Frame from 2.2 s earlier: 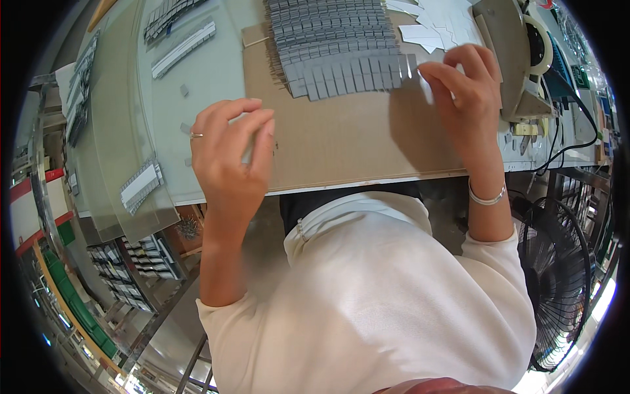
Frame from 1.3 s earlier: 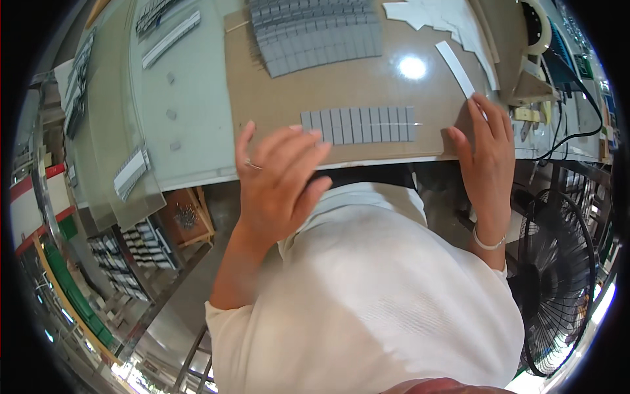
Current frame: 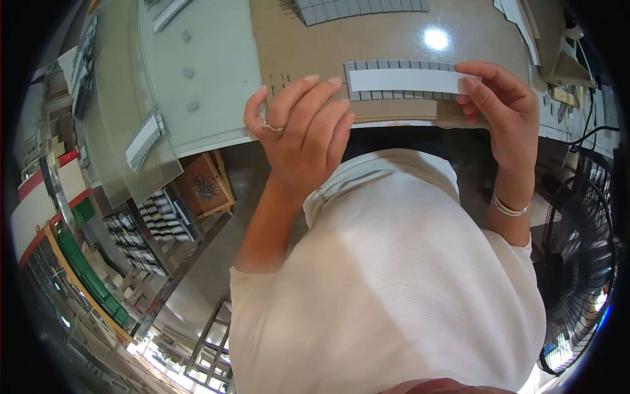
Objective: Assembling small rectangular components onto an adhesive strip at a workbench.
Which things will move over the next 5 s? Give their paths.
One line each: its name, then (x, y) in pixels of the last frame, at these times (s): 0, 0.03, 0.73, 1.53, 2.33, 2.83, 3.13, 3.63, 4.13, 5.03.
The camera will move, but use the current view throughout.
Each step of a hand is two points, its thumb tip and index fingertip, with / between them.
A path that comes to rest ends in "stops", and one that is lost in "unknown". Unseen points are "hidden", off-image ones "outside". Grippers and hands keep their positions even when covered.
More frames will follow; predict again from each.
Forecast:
piece of clear tape: hidden hidden hidden hidden (511, 119) (406, 175) (404, 172) (424, 152) (407, 90) hidden
left hand: (342, 113)/(342, 106) (342, 113)/(343, 105) (337, 113)/(342, 94) (320, 115)/(316, 88) (383, 140)/(397, 113) (373, 170)/(381, 159) (373, 163)/(366, 159) (378, 167)/(369, 166) (348, 94)/(341, 95) (370, 105)/(370, 86)
right hand: (466, 78)/(455, 65) (465, 79)/(455, 67) (529, 84)/(514, 64) unknown

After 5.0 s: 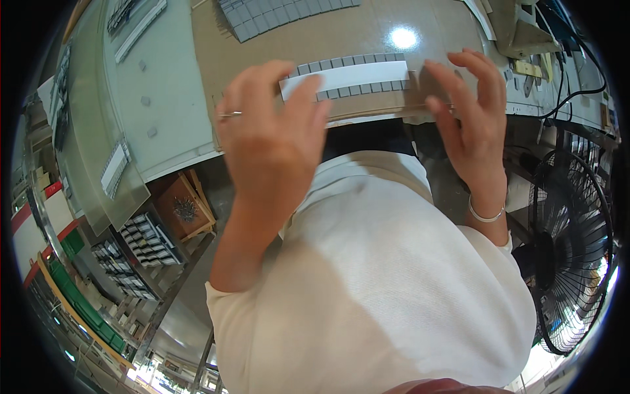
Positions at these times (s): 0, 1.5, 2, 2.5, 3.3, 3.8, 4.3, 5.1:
gray segmented strip: (345, 77) (168, 145) (115, 169) stops
white paper strip: (345, 76) (167, 143) (113, 168) stops
gray segmented strip: hidden hidden (285, 11) (305, 54) (216, 110) (215, 109) (303, 77) (357, 74)
left hand: (313, 110)/(308, 90) (145, 177)/(151, 169) (99, 200)/(103, 202) (250, 124)/(248, 104) (268, 111)/(258, 63) (263, 109)/(253, 54) (258, 137)/(240, 96) (321, 135)/(319, 98)
right hand: (425, 100)/(432, 69) (411, 110)/(383, 36) (335, 56)/outside (363, 112)/(357, 55) (308, 82)/(291, 66) (289, 84)/(279, 74) (393, 72)/(379, 60) (444, 3)/outside

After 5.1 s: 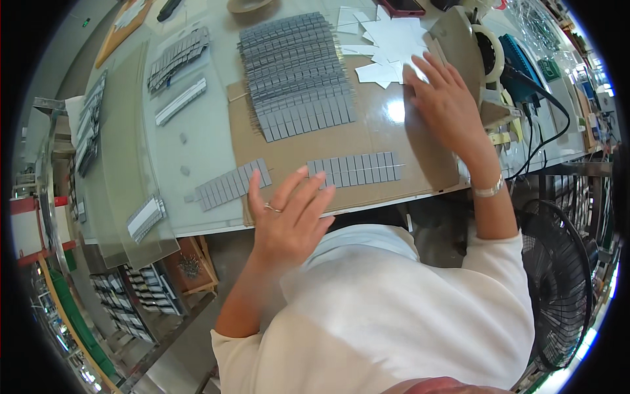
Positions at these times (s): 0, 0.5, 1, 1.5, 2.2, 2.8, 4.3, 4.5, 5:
white paper strip: hidden (422, 146) (430, 138) (436, 150) (350, 171) stops
left hand: (323, 216)/(323, 189) (318, 207)/(318, 188) (296, 215)/(295, 199) (294, 211)/(295, 196) (308, 200)/(306, 196) (308, 200)/(308, 188) (299, 201)/(294, 184) (305, 199)/(300, 182) (374, 226)/(381, 219)
right hand: (421, 95)/(412, 70) (430, 192)/(430, 174) (436, 175)/(431, 163) (462, 180)/(455, 167) (406, 157)/(399, 149) (401, 157)/(396, 151) (494, 133)/(491, 138) (501, 138)/(496, 142) (388, 222)/(405, 224)

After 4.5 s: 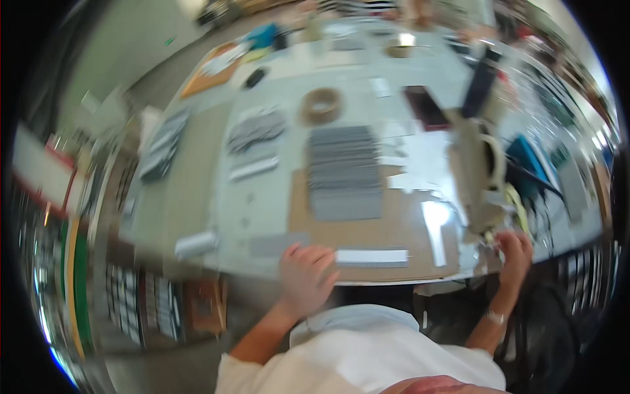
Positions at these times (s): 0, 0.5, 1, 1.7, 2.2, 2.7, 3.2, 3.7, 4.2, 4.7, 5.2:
gray segmented strip: (370, 257) (370, 257) (370, 257) (370, 257) (370, 257) (370, 257) (370, 257) (370, 257) (370, 257) (370, 257) (367, 276)
white paper strip: (371, 257) (371, 257) (371, 257) (371, 257) (371, 257) (371, 257) (371, 257) (371, 257) (371, 257) (371, 257) (367, 276)
piece of clear tape: hidden hidden (379, 300) (376, 292) (370, 260) (371, 262) hidden hidden hidden hidden hidden
left hand: (334, 271)/(333, 256) (382, 300)/(389, 297) (359, 300)/(356, 301) (340, 302)/(338, 299) (338, 259)/(333, 259) (340, 261)/(336, 260) (348, 269)/(349, 258) (354, 282)/(360, 263) (332, 281)/(336, 270) (333, 289)/(331, 278) (332, 289)/(338, 287)
right hand: (507, 235)/(503, 240) (395, 300)/(407, 303) (390, 308)/(403, 311) (410, 284)/(408, 280) (403, 257)/(410, 258) (405, 255)/(411, 256) (429, 268)/(431, 254) (396, 293)/(404, 258) (395, 300)/(398, 264) (397, 297)/(402, 259) (390, 301)/(390, 268)

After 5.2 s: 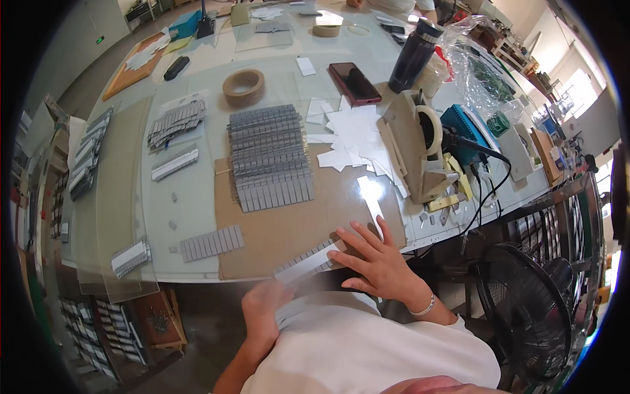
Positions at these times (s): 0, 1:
gray segmented strip: (309, 263) (133, 268)
white paper strip: (309, 264) (132, 267)
left hand: (276, 283)/(282, 279) (105, 269)/(106, 269)
right hand: (340, 285)/(331, 251) (294, 268)/(287, 231)

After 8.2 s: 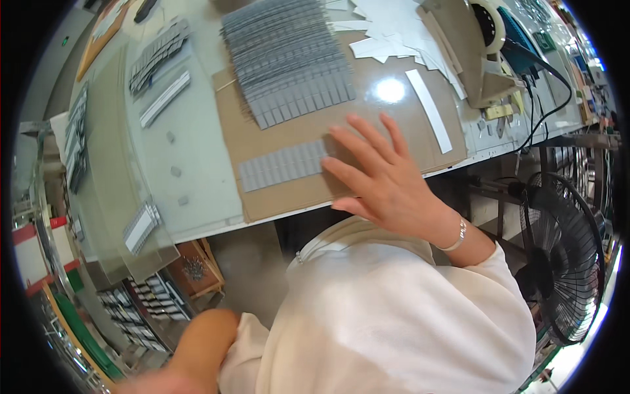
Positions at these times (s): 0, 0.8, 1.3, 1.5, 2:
gray segmented strip: (285, 164) (348, 159) stops
white paper strip: (430, 109) (476, 124) (372, 150) (357, 161) (352, 160)
left hand: (127, 383)/(95, 357) (333, 210)/(324, 182) (311, 201)/(300, 182) (309, 199)/(305, 187) (308, 197)/(307, 181)
right hand: (343, 204)/(338, 155) (498, 148)/(499, 135) (433, 136)/(423, 132) (412, 140)/(404, 138) (404, 144)/(397, 141)

